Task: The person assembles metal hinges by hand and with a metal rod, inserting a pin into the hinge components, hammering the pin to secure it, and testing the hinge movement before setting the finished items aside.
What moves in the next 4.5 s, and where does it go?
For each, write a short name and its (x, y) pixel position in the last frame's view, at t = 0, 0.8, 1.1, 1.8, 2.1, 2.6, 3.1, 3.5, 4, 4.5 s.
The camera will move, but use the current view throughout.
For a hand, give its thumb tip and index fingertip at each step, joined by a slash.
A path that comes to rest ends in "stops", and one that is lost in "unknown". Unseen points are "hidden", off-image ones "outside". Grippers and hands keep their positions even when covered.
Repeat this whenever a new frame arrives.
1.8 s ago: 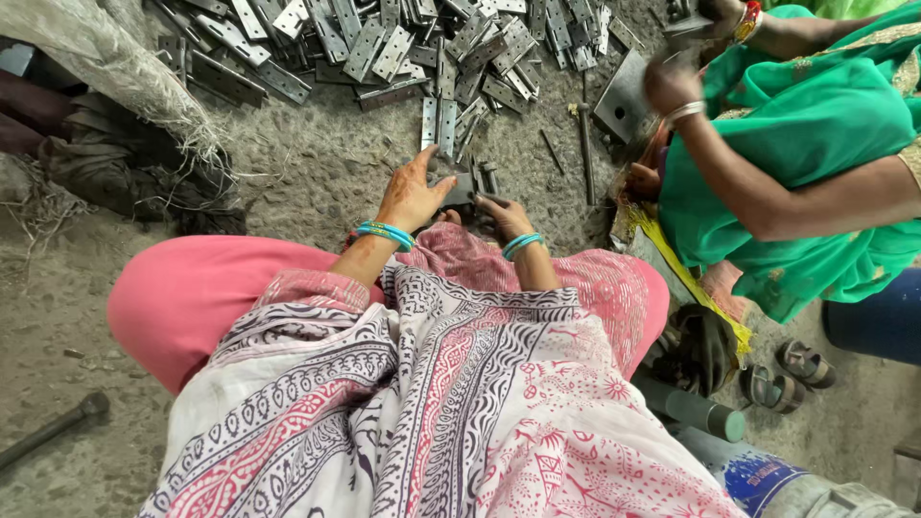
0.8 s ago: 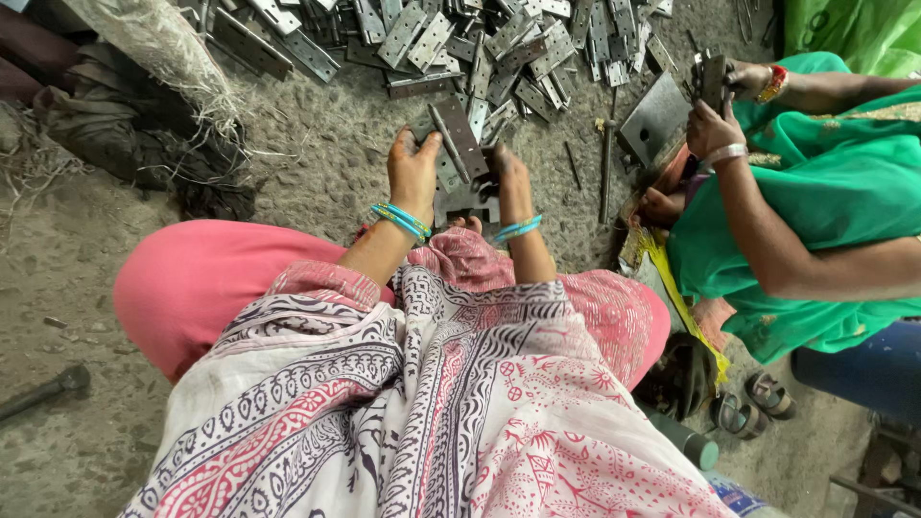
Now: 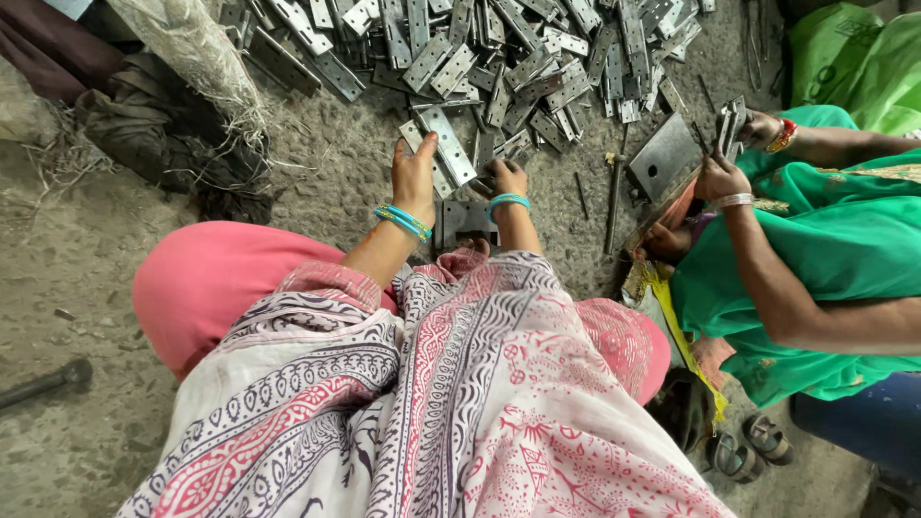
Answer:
stack of steel hinges: (439, 150) (444, 147) (446, 147) (443, 146) (445, 145) (460, 167) (469, 183) (468, 178) (468, 169) (446, 161)
steel hinge: hidden hidden (515, 176) (547, 192) (559, 183) (512, 200) (501, 196) (504, 189) (541, 164) hidden
left hand: (432, 138)/(427, 131) (433, 142)/(421, 131) (434, 136)/(418, 133) (435, 135)/(413, 133) (445, 137)/(430, 129) (462, 164)/(446, 144) (489, 192)/(473, 169) (478, 187)/(465, 163) (451, 157)/(450, 153) (450, 160)/(427, 156)
right hand: (495, 159)/(491, 160) (522, 191)/(524, 176) (538, 184)/(534, 163) (546, 186)/(543, 196) (555, 207)/(549, 189) (520, 218)/(516, 214) (503, 230)/(515, 205) (515, 224)/(516, 212) (559, 199)/(566, 178) (520, 179)/(522, 159)

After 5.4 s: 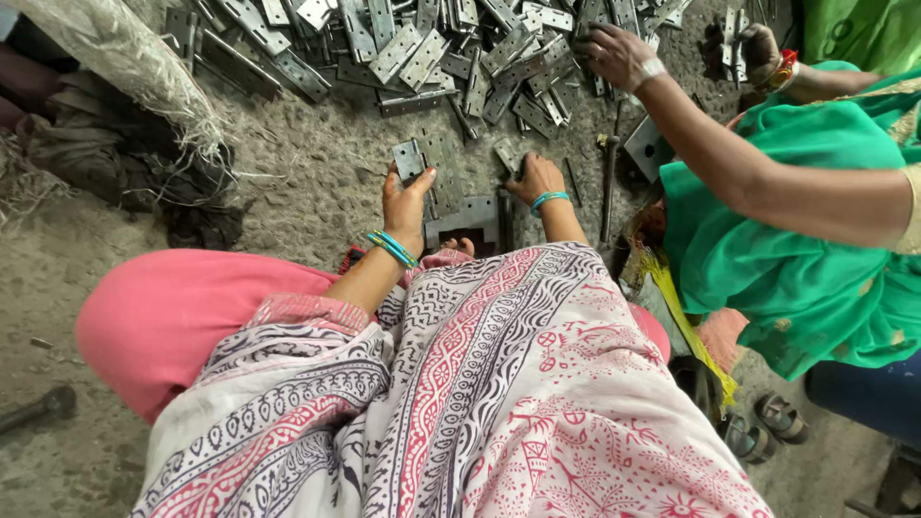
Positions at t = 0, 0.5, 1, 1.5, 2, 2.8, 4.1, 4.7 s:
stack of steel hinges: (424, 173) (423, 186) (422, 187) (425, 183) (440, 192) (417, 190) (428, 202) (427, 197)
steel hinge: (511, 158) (571, 190) (512, 201) (500, 214) (476, 213) hidden hidden hidden
left hand: (431, 171)/(419, 156) (426, 186)/(410, 170) (426, 187)/(414, 173) (428, 186)/(424, 175) (452, 200)/(442, 190) (430, 188)/(419, 186) stops
right hand: (508, 184)/(529, 166) (576, 208)/(558, 193) (512, 220)/(504, 223) (509, 229)/(505, 233) (493, 230)/(486, 243) (491, 207)/(486, 186) (492, 256)/(502, 247) (497, 243)/(501, 256)

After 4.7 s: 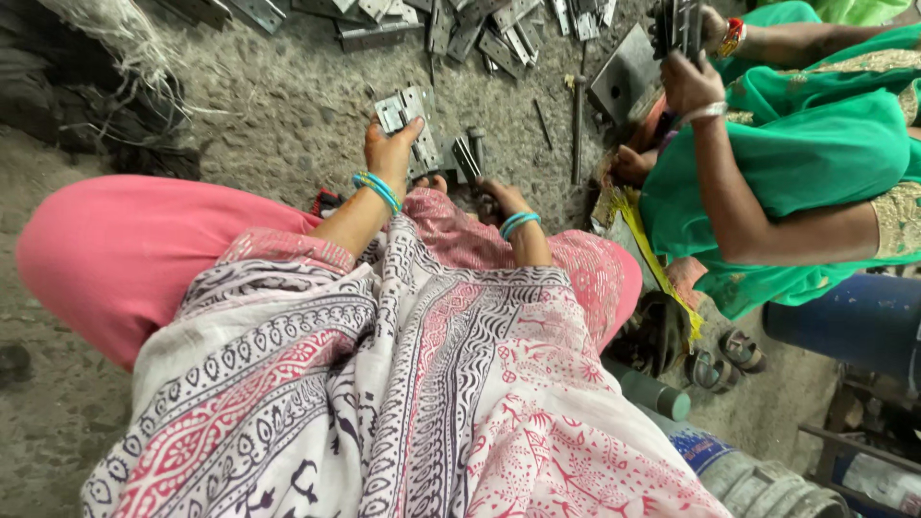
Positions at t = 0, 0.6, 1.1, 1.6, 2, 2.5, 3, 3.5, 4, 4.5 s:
stack of steel hinges: (409, 127) (408, 123) (424, 125) (425, 131) (428, 135) (423, 111) (419, 140) stops
steel hinge: (468, 163) (474, 152) (458, 142) (473, 142) hidden hidden hidden hidden hidden hidden
metal rod with bolt head: (481, 155) (481, 155) (481, 155) (481, 155) (481, 155) (481, 155) (492, 161) (625, 116) (509, 103) (483, 119)
left hand: (417, 121)/(406, 111) (418, 122)/(412, 112) (443, 137)/(434, 125) (442, 135)/(429, 128) (428, 121)/(435, 126) (437, 136)/(421, 107) (428, 161)/(421, 122) stops
right hand: (481, 183)/(485, 196) (477, 179)/(477, 188) (465, 173)/(470, 160) (499, 153)/(489, 159) (429, 191)/(434, 158) (491, 198)/(495, 178) (485, 185)/(494, 184) (566, 160)/(562, 151) (506, 152)/(494, 160) (474, 170)/(477, 174)

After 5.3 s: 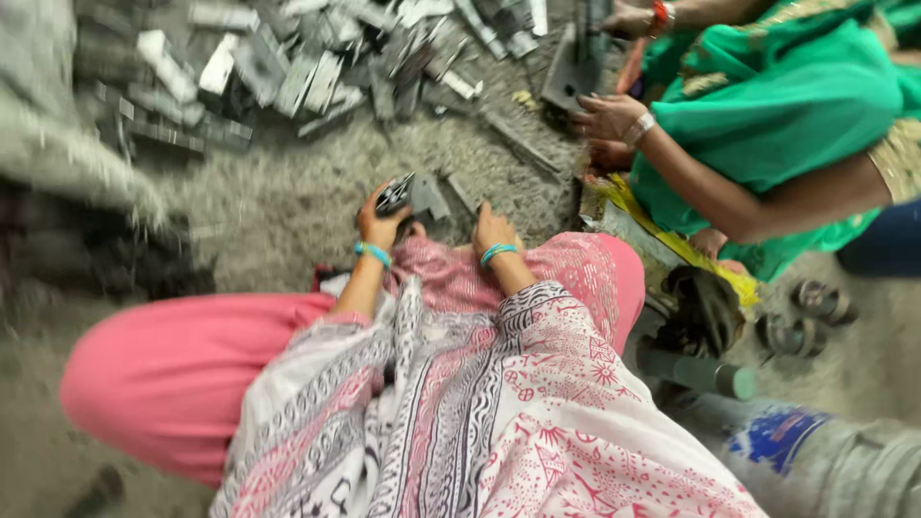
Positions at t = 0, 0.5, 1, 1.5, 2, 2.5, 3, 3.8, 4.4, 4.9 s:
stack of steel hinges: (394, 196) (443, 210) (631, 277) hidden hidden hidden hidden hidden hidden hidden
metal rod with bolt head: (462, 199) (557, 212) stops
left hand: (408, 209)/(389, 184) (459, 225)/(463, 206) (514, 213)/(521, 196) (494, 223)/(500, 205) (587, 307)/(601, 284) (584, 331)/(599, 312) (582, 328)/(598, 315) (542, 275)/(527, 259) (561, 315)/(590, 305) (578, 316)/(592, 300)
right hand: (476, 220)/(488, 203) (439, 244)/(448, 222) (617, 302)/(618, 302) (748, 354)/(763, 338) (632, 315)/(657, 304) (585, 339)/(629, 337) (590, 340)/(628, 340) (607, 324)/(639, 325) (588, 332)/(624, 327) (592, 334)/(624, 333)

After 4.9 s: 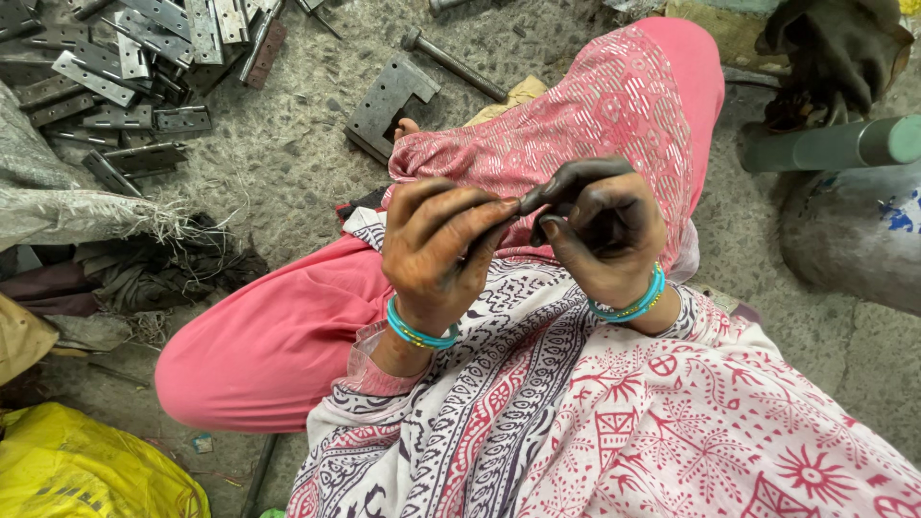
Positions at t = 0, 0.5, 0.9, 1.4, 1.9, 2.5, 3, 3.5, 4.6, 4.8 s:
metal rod with bolt head: (456, 68) (456, 68) (456, 68) (456, 68) outside outside (443, 14) (412, 47) outside outside
steel hinge with pin: hidden hidden hidden hidden hidden outside outside (341, 23) (409, 41) (405, 50)
left hand: (508, 216)/(502, 201) (488, 173)/(482, 159) (408, 100)/(403, 89) outside outside outside (349, 7)/(343, 2) (349, 22)/(326, 23) (397, 50)/(397, 39) (391, 56)/(392, 46)
right hand: (548, 220)/(583, 206) (505, 206)/(521, 190) outside outside outside outside (468, 3)/outside (426, 44)/outside (442, 43)/(449, 56) (441, 52)/(446, 65)

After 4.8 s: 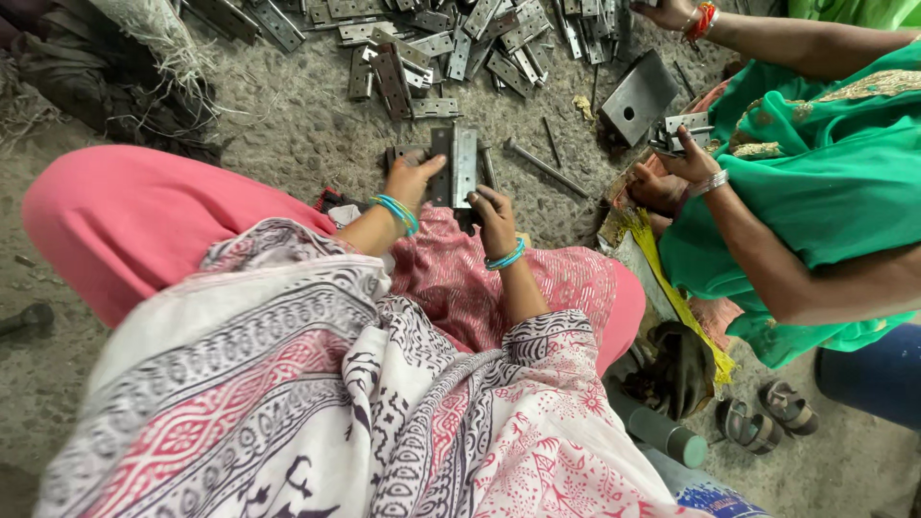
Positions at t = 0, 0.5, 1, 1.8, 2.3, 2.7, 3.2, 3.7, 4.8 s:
steel hinge with pin: (453, 165) (381, 95) (382, 96) (400, 116) (417, 129) (421, 135) (431, 135) (430, 137) (382, 110)
steel hinge: (435, 108) (435, 108) (440, 134) (448, 169) (475, 153) (452, 154) (439, 171) (442, 167) hidden
left hand: (440, 157)/(446, 154) (372, 94)/(370, 76) (375, 95)/(366, 82) (398, 105)/(385, 97) (414, 120)/(397, 105) (430, 140)/(398, 123) (444, 148)/(422, 126) (431, 154)/(406, 138) (384, 109)/(356, 109)
right hand: (474, 192)/(467, 202) (467, 176)/(463, 168) (446, 138)/(443, 104) (463, 198)/(475, 174) (485, 181)/(477, 174) (476, 188)/(463, 184) (471, 191)/(469, 177) (487, 184)/(478, 177) (446, 122)/(444, 104)

